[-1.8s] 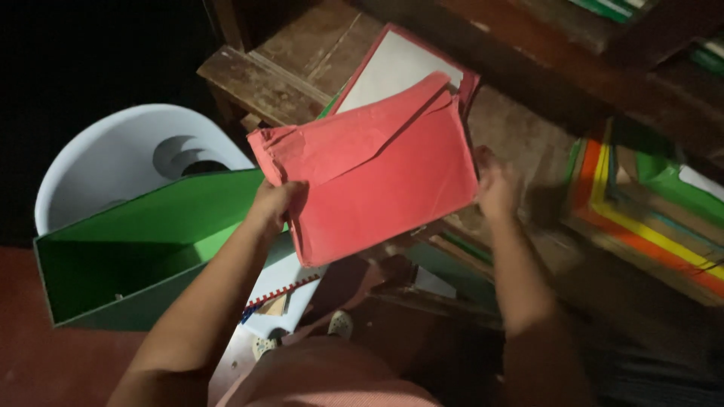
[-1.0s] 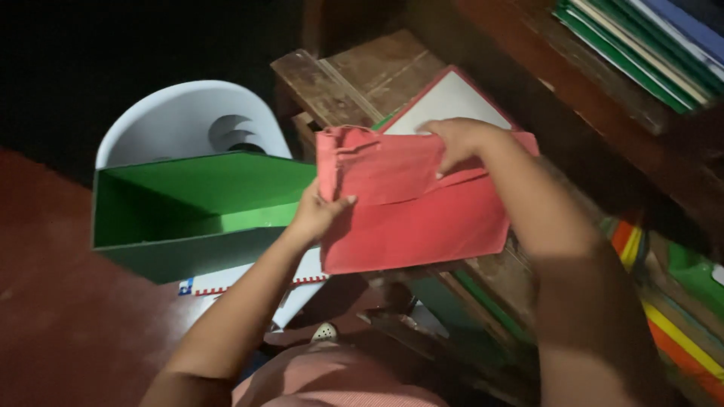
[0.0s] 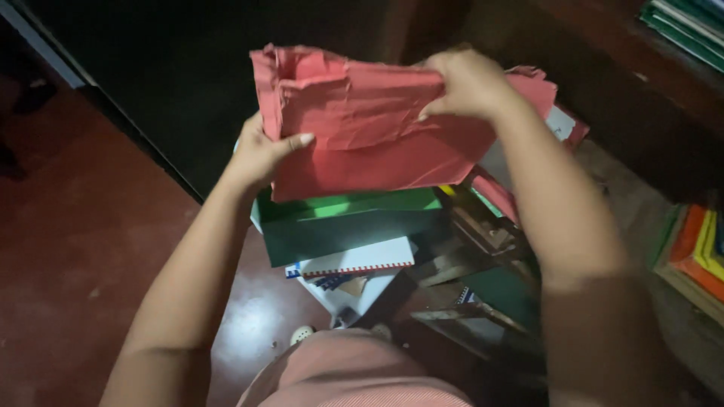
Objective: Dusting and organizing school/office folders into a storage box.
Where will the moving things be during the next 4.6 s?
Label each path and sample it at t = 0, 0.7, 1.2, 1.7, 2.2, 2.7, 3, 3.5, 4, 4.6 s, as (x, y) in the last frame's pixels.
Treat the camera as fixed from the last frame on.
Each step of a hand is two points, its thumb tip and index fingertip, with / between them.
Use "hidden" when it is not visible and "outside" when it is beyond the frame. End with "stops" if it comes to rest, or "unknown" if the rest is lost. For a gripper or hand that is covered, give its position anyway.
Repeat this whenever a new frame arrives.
worn red expanding envelope: (379, 127) (340, 179) (344, 212) (337, 222) (351, 199) (350, 214) (356, 219) (382, 252) (386, 253) (414, 258)
green file box: (345, 223) (345, 223) (345, 223) (332, 204) (337, 171) (346, 179) (348, 179) (350, 200) stops
left hand: (307, 141)/(298, 115) (286, 198)/(292, 174) (294, 179)/(298, 156) (284, 180)/(284, 173) (275, 142)/(286, 143) (290, 168)/(290, 172) (300, 182)/(300, 170) (318, 229)/(329, 207) (330, 241)/(334, 210) (393, 260)/(387, 206)
right hand: (430, 119)/(429, 79) (388, 184)/(390, 155) (379, 222)/(372, 196) (391, 241)/(371, 208) (393, 215)/(380, 190) (381, 241)/(370, 213) (381, 246)/(374, 216) (370, 254)/(370, 253) (379, 263)/(371, 252) (423, 279)/(426, 251)

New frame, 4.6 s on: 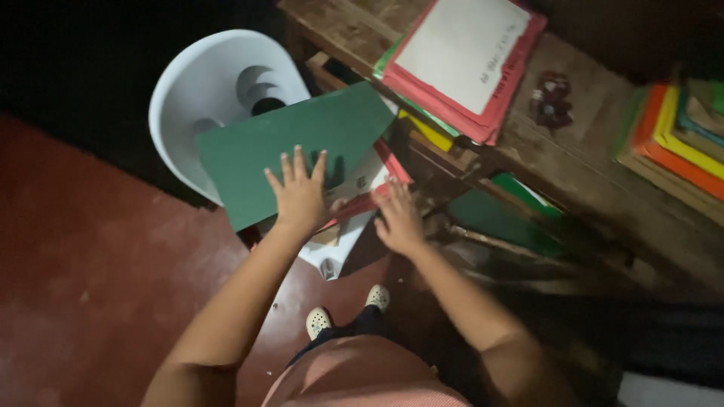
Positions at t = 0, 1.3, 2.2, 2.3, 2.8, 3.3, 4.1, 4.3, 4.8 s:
red envelope with white label: (464, 54) (449, 63) (445, 119) (443, 115) (438, 123) (448, 104) (443, 105) (438, 112) (449, 111)
dark red plaid dust cloth: (551, 99) (480, 68) (445, 61) (386, 92) (470, 23) (401, 133) (476, 94) (515, 54) (349, 96)
left hand: (340, 207)/(321, 153) (453, 106)/(431, 114) (419, 151)/(397, 155) (409, 145)/(389, 154) (399, 148)/(384, 159) (416, 121)/(392, 146) (427, 141)/(403, 146) (424, 139)/(398, 152) (422, 142)/(400, 152)
right hand: (379, 219)/(376, 191) (488, 110)/(492, 84) (460, 58)/(449, 74) (409, 109)/(398, 89) (465, 48)/(478, 26) (437, 162)/(429, 142) (480, 133)/(496, 100) (498, 87)/(520, 61) (378, 103)/(368, 84)

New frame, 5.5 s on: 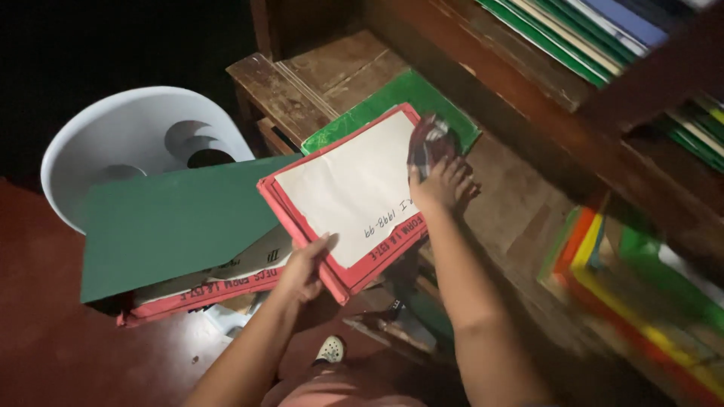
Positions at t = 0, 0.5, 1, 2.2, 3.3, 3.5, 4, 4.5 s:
red envelope with white label: (356, 194) (365, 187) (355, 191) (391, 201) (341, 190) (336, 194) (342, 188) (342, 191)
dark red plaid dust cloth: (432, 142) (322, 220) (399, 262) (425, 208) (351, 240) (396, 171) (279, 226) (415, 192)
left hand: (323, 239)/(310, 232) (326, 223)/(317, 216) (328, 226)/(318, 215) (321, 262)/(323, 247) (279, 219)/(278, 224) (274, 224)/(273, 226) (253, 206)/(281, 209) (266, 209)/(289, 217)
right hand: (412, 167)/(448, 159) (348, 249)/(345, 228) (429, 225)/(413, 220) (439, 154)/(442, 164) (364, 242)/(357, 220) (406, 181)/(407, 173) (296, 237)/(298, 215) (412, 216)/(419, 199)

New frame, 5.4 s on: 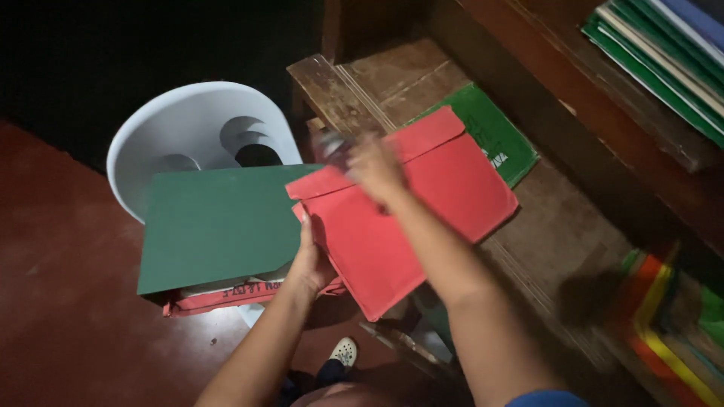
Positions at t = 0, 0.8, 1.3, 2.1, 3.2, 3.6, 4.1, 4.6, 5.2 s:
red envelope with white label: (405, 206) (407, 202) (408, 213) (411, 214) outside outside outside (190, 332) (232, 277)
dark red plaid dust cloth: (337, 153) (339, 233) (485, 181) (517, 245) (512, 231) stops
left hand: (301, 208)/(337, 224) (337, 213)/(319, 221) (336, 220)/(339, 224) (334, 230)/(321, 224) (335, 378)/(390, 351) outside (186, 398)/(208, 394) (172, 319)/(178, 309) (180, 262)/(192, 230)
right hand: (354, 172)/(354, 167) (355, 249)/(360, 226) (491, 177)/(497, 177) (511, 218)/(524, 218) (533, 287)/(526, 275) (446, 346)/(451, 341) (353, 334)/(359, 328) (302, 293)/(308, 286) (301, 244)/(305, 244)

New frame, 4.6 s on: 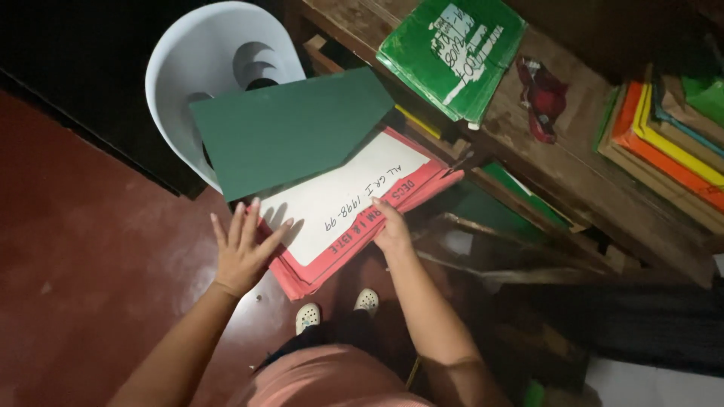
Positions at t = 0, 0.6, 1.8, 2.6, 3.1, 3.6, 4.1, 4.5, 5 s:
red envelope with white label: (345, 209) (345, 177) (340, 177) (277, 208) stops
dark red plaid dust cloth: (543, 97) (543, 97) (543, 97) (543, 97) (554, 91) (553, 97) (490, 71) (440, 55) (509, 92)
green folder with handwritten years: (452, 51) (452, 51) (452, 51) (452, 51) (429, 67) (424, 77) (411, 123) (405, 130) (397, 127)
left hand: (280, 241)/(289, 224) (268, 188)/(275, 151) (260, 180)/(274, 157) (380, 155)/(372, 118) (454, 109)/(425, 121) (446, 101)/(429, 103) (394, 134)/(386, 124) (382, 138)/(369, 138) (376, 125)/(375, 136)
right hand: (376, 202)/(379, 196) (355, 165)/(356, 166) (340, 177)/(349, 193) (498, 116)/(519, 119) (529, 117)/(540, 101) (544, 112)/(541, 111) (485, 94)/(482, 86) (433, 84)/(432, 71) (489, 116)/(497, 109)

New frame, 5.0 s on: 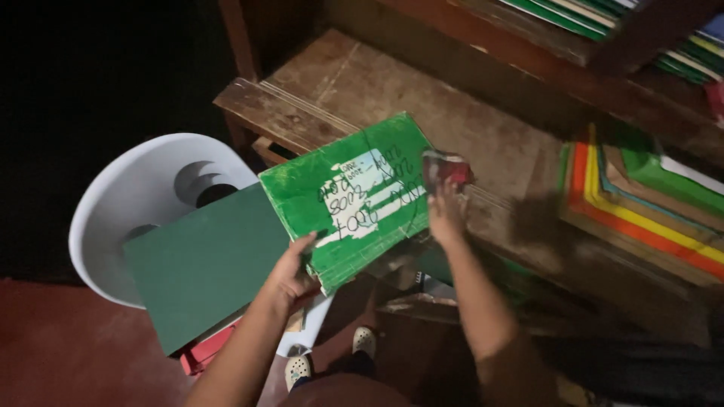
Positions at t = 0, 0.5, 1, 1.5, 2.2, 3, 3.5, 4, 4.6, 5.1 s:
dark red plaid dust cloth: (447, 173) (290, 195) (262, 206) (392, 115) (326, 202) (379, 204) (385, 259) (446, 207) (443, 213) (382, 178)
green folder with handwritten years: (356, 197) (369, 188) (360, 193) (359, 201) (363, 189) (354, 192) (355, 197) (436, 149) (432, 160) (376, 194)
left hand: (312, 234)/(318, 237) (282, 207)/(318, 219) (277, 218)/(312, 231) (299, 238)/(301, 242) (312, 218)/(300, 234) (318, 235)/(306, 231) (320, 229)/(305, 222) (352, 243)/(308, 194) (383, 211)/(380, 195) (319, 209)/(316, 212)
right hand: (432, 197)/(440, 186) (300, 237)/(300, 224) (295, 229)/(275, 209) (393, 145)/(392, 125) (345, 241)/(329, 220) (380, 233)/(380, 223) (411, 211)/(395, 218) (454, 157)/(467, 159) (460, 135)/(471, 151) (380, 201)/(380, 190)

